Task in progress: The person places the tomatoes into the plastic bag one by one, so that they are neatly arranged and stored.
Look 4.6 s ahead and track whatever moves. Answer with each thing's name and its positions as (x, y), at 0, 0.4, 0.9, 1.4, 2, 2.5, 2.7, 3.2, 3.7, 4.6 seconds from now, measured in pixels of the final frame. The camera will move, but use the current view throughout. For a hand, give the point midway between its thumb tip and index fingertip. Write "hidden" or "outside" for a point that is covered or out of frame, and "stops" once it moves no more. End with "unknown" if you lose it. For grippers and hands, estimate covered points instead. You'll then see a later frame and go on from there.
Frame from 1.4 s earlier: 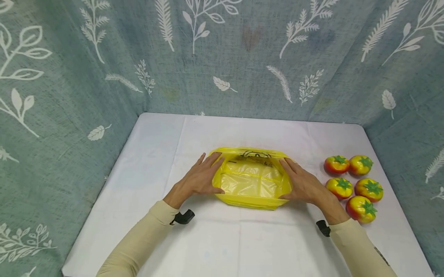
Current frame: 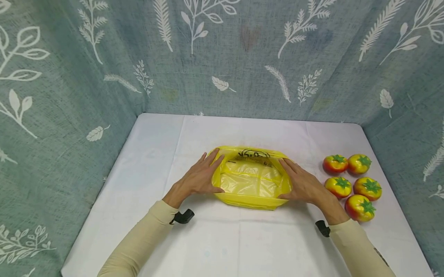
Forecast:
right hand: (270, 178) (269, 176) (295, 170) (333, 180) (352, 194) (369, 189) (369, 187) (367, 184) stops

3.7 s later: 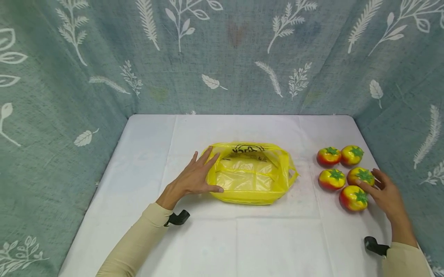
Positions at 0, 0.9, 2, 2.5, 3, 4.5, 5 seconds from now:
red-yellow toy tomato: (361, 178) (362, 178) (351, 154) (341, 149) (337, 149) (320, 144) (306, 142)
right hand: (358, 174) (358, 176) (347, 152) (338, 147) (334, 146) (315, 141) (301, 139)

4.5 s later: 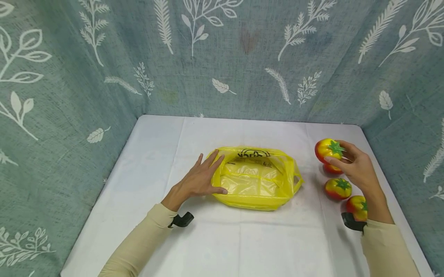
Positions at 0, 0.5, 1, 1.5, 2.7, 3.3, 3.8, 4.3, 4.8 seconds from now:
red-yellow toy tomato: (329, 151) (315, 149) (310, 149) (299, 148) (268, 146) (255, 146) (246, 149) (242, 150) (237, 152)
right hand: (323, 148) (309, 146) (303, 146) (292, 145) (260, 145) (246, 146) (238, 148) (232, 149) (228, 152)

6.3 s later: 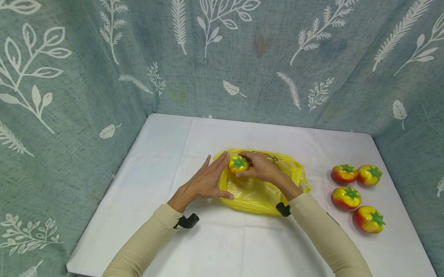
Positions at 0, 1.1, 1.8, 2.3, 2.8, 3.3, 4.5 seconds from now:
right hand: (229, 164) (227, 167) (227, 167) (228, 167) (230, 169) (233, 167) (275, 169)

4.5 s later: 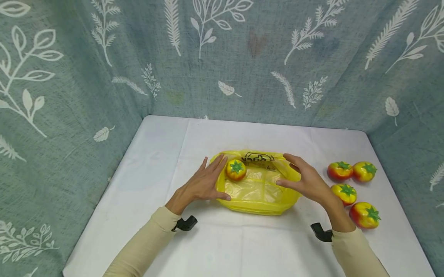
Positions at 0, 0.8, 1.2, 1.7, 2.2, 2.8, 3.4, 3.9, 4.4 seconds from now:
right hand: (271, 168) (313, 180) (330, 188) (340, 195) (348, 198) (358, 203) (364, 208) stops

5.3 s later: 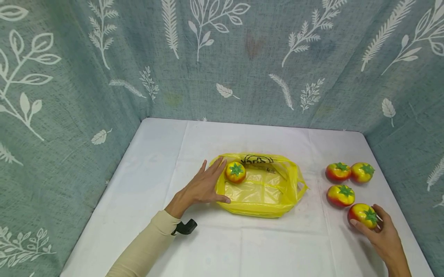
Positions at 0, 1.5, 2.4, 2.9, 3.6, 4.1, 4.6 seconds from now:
red-yellow toy tomato: (363, 217) (367, 217) (367, 207) (364, 201) (358, 193) (350, 187) (340, 181)
right hand: (356, 210) (361, 211) (361, 201) (357, 197) (351, 189) (341, 182) (332, 175)

